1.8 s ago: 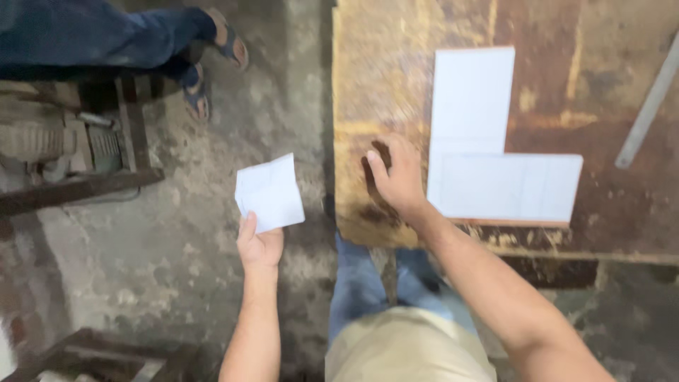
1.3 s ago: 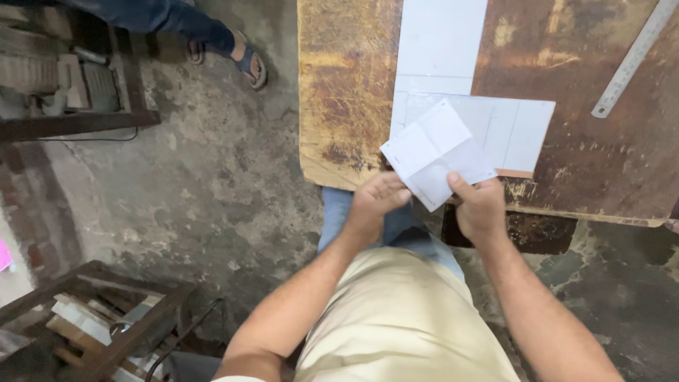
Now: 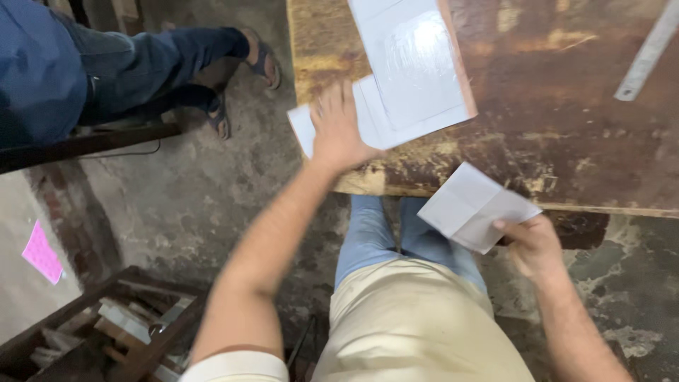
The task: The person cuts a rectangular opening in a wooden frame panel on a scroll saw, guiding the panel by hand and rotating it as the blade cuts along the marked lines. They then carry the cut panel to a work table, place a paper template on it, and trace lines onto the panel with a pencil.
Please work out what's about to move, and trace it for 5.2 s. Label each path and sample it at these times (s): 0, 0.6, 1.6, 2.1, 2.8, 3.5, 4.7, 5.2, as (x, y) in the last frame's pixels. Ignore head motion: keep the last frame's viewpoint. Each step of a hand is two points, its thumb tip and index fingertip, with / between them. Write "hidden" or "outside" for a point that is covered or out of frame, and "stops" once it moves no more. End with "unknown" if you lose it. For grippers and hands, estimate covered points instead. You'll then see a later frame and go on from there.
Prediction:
white paper template: (474, 208) (441, 163) (422, 115) (424, 117) (423, 118) (421, 119) (417, 117) (417, 114)
white L-shaped wooden panel: (390, 90) (380, 140) (380, 140) (380, 140) (380, 140) (380, 140) (380, 140) (380, 125)
left hand: (385, 156)/(345, 80) (384, 160)/(386, 142) (379, 133)/(377, 107) (380, 132)/(379, 110) (379, 133)/(378, 114) (378, 133)/(375, 114) (379, 133)/(367, 109) (376, 98)/(367, 85)
right hand: (499, 223)/(497, 202) (465, 162)/(461, 147) (454, 141)/(467, 145) (456, 141)/(468, 144) (459, 142)/(471, 145) (456, 143)/(465, 144) (475, 120)/(484, 128) (383, 169)/(421, 137)

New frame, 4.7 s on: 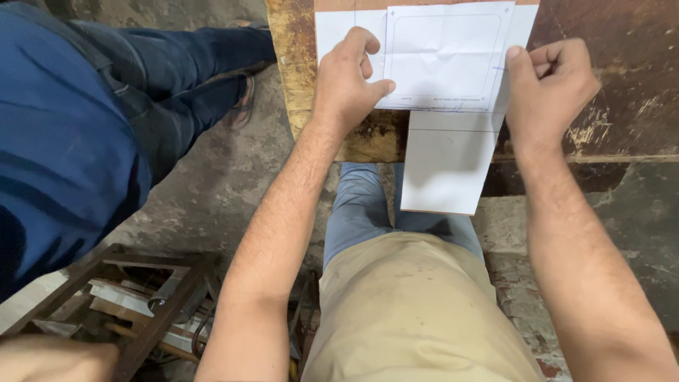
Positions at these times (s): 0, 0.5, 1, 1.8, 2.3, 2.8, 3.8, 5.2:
white paper template: (443, 57) (443, 53) (442, 50) (447, 46) (442, 43) (430, 43) (461, 18) (461, 18)
white L-shaped wooden panel: (446, 104) (435, 96) (438, 93) (437, 86) (436, 86) (428, 88) (479, 68) (460, 76)
left hand: (388, 84)/(372, 51) (385, 33)/(373, 13) (395, 12)/outside outside outside outside (364, 34)/outside (344, 21)/(340, 11)
right hand: (516, 56)/(529, 66) (394, 131)/(445, 85) (372, 121)/(416, 68) (404, 89)/(441, 44) (391, 71)/(416, 20) (437, 46)/outside outside (496, 69)/(499, 56)

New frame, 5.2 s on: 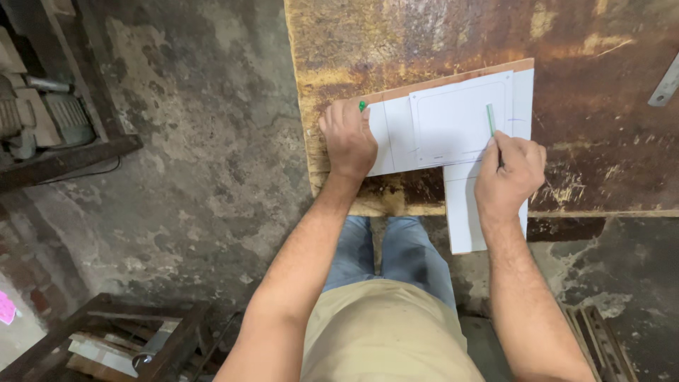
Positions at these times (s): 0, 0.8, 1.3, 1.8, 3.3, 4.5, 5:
pale green pen: (492, 125) (508, 92) (463, 87) (420, 83) (501, 60) (437, 168) (479, 204)
green pen cap: (362, 106) (365, 105) (364, 105) (363, 105) (366, 105) (376, 131) (438, 162)
left hand: (367, 109)/(363, 101) (366, 107)/(363, 106) (366, 107)/(362, 106) (365, 108)/(361, 105) (370, 108)/(367, 102) (379, 138)/(379, 128) (436, 152)/(445, 158)
right hand: (489, 145)/(491, 136) (483, 115)/(481, 119) (472, 90)/(468, 89) (446, 113)/(442, 114) (511, 84)/(512, 79) (448, 175)/(449, 175) (488, 218)/(487, 204)

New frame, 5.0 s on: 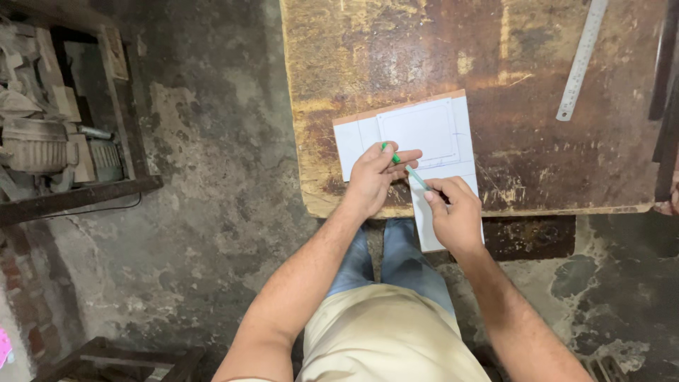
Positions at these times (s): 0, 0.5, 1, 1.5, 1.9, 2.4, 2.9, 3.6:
pale green pen: (421, 181) (446, 195) (471, 215) (440, 224) (466, 160) (455, 167) stops
green pen cap: (392, 154) (422, 168) (464, 181) (308, 146) (329, 164) (338, 161) stops
left hand: (389, 146)/(396, 151) (427, 163)/(433, 168) (464, 181)/(468, 185) (320, 147)/(327, 149) (332, 158)/(329, 158) (344, 158)/(337, 157) stops
right hand: (429, 192)/(427, 181) (454, 206)/(454, 196) (474, 216)/(465, 213) (446, 225)/(448, 221) (445, 160)/(456, 159) (435, 162)/(439, 161) stops

